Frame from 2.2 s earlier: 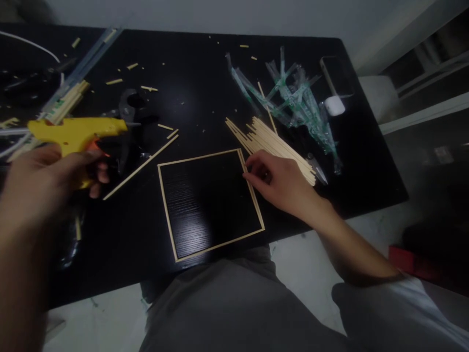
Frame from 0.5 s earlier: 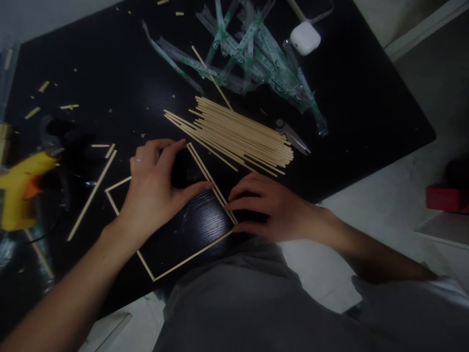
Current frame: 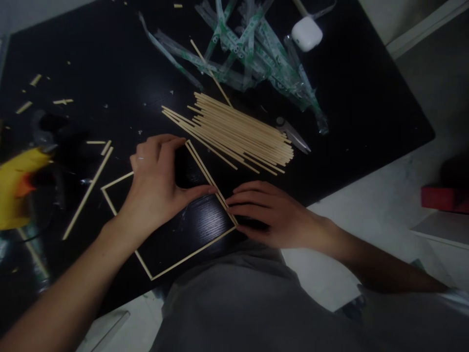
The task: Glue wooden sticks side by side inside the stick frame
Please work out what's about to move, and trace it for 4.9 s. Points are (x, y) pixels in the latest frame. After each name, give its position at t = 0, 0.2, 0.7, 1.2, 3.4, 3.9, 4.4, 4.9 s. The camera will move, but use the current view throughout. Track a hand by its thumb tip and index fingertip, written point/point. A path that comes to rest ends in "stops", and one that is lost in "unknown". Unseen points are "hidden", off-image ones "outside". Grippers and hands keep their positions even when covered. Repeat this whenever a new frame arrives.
thin wooden stick: (210, 183) (211, 185) (211, 184) (212, 184) hidden (193, 208) (198, 197) (203, 188)
right hand: (236, 224)/(221, 215) (236, 224)/(223, 218) (237, 225)/(226, 219) (237, 224)/(225, 220) (207, 213)/(202, 216) (218, 188)/(209, 188) (223, 197)/(209, 194) (224, 197)/(209, 196)

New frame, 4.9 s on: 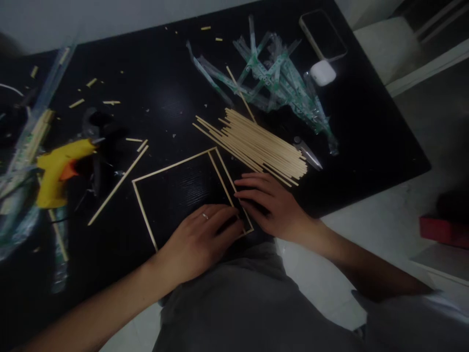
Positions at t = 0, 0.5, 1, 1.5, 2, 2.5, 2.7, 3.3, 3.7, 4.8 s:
thin wooden stick: (226, 191) (229, 189) (231, 188) (232, 188) (230, 195) (213, 228) (138, 219) (152, 229) (150, 230) (154, 227)
left hand: (234, 227)/(242, 223) (243, 224)/(241, 199) (246, 223)/(242, 195) (244, 224)/(243, 194) (238, 225)/(244, 209) (222, 242)/(230, 241) (137, 211)/(128, 184) (143, 215)/(130, 179) (143, 211)/(134, 174) (147, 198)/(146, 177)
right hand: (244, 201)/(232, 198) (256, 224)/(247, 216) (255, 230)/(247, 226) (254, 231)/(247, 227) (250, 237)/(245, 229) (227, 180)/(213, 188) (193, 173)/(187, 165) (180, 273)/(161, 261) (171, 274)/(154, 260) (168, 275)/(162, 265)

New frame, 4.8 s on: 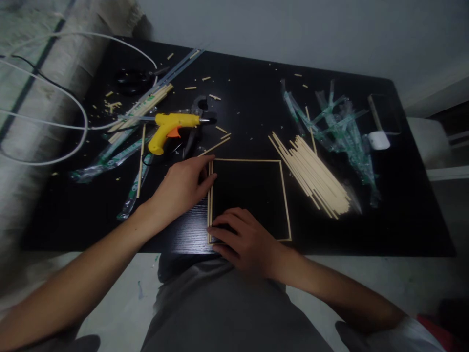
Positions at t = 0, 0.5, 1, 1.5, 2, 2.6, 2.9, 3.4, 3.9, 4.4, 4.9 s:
left hand: (214, 175)/(215, 158) (215, 176)/(214, 161) (215, 174)/(215, 161) (214, 174)/(216, 161) (214, 173)/(214, 161) (212, 175)/(213, 162) (212, 175)/(213, 163) (211, 175)/(212, 161) (208, 179)/(213, 161) (211, 200)/(219, 181) (212, 200)/(219, 182)

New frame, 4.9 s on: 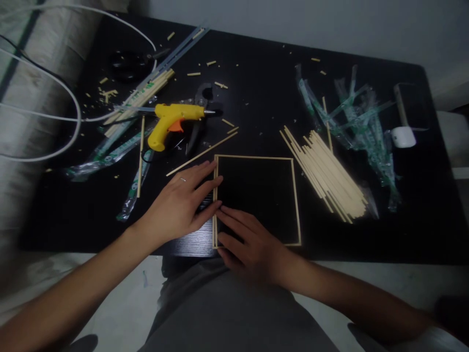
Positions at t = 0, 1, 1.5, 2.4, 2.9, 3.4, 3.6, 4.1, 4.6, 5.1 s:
yellow hot glue gun: (170, 117) (170, 115) (142, 79) hidden hidden (174, 142) (170, 136) (167, 126) stops
left hand: (217, 201)/(224, 181) (177, 121)/(160, 128) (159, 102)/(146, 100) unknown
right hand: (223, 246)/(217, 239) (226, 208)/(215, 199) (221, 204)/(209, 190) (221, 199)/(213, 187) (221, 201)/(212, 189) (220, 200)/(213, 189) (220, 200)/(213, 190) (221, 201)/(209, 188) (218, 201)/(211, 176) (213, 202)/(210, 172)

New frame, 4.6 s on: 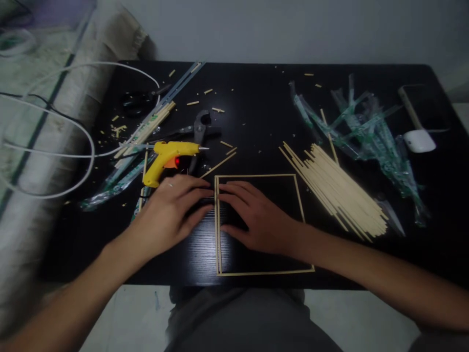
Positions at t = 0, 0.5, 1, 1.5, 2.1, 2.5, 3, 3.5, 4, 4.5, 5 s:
thin wooden stick: hidden hidden hidden hidden hidden hidden hidden hidden hidden (325, 188) (240, 219)
left hand: (209, 203)/(211, 192) (217, 228)/(223, 190) (218, 227)/(226, 190) (217, 267)/(223, 213) (220, 272)/(224, 216) (219, 268)/(225, 217) (219, 269)/(225, 217) (219, 272)/(223, 213) (216, 268)/(222, 212) (215, 251)/(217, 211) (209, 238)/(212, 213)
right hand: (220, 225)/(212, 199) (217, 225)/(212, 195) (217, 223)/(212, 193) (220, 266)/(218, 230) (217, 268)/(214, 232) (217, 267)/(214, 231) (217, 266)/(214, 232) (222, 265)/(215, 237) (311, 185)/(307, 181) (320, 181)/(317, 178) (239, 208)/(240, 170)

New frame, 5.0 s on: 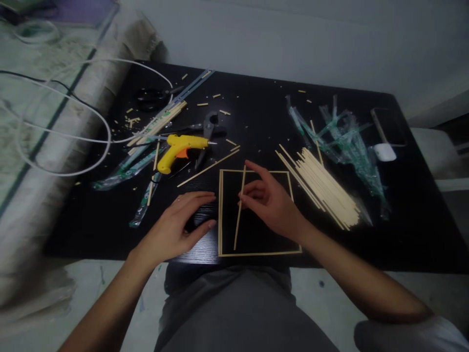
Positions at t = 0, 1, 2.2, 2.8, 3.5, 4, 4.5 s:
thin wooden stick: (240, 205) (229, 217) (226, 211) stops
left hand: (212, 221)/(215, 200) (211, 218)/(215, 205) (219, 235)/(226, 205) (220, 240)/(225, 201) (220, 238)/(224, 198) (213, 228)/(221, 200) (213, 226)/(219, 200)
right hand: (240, 196)/(242, 163) (230, 231)/(222, 228) (231, 226)/(221, 216) (225, 229)/(219, 209) (230, 222)/(224, 200) (298, 180)/(296, 173) (301, 171)/(298, 170)

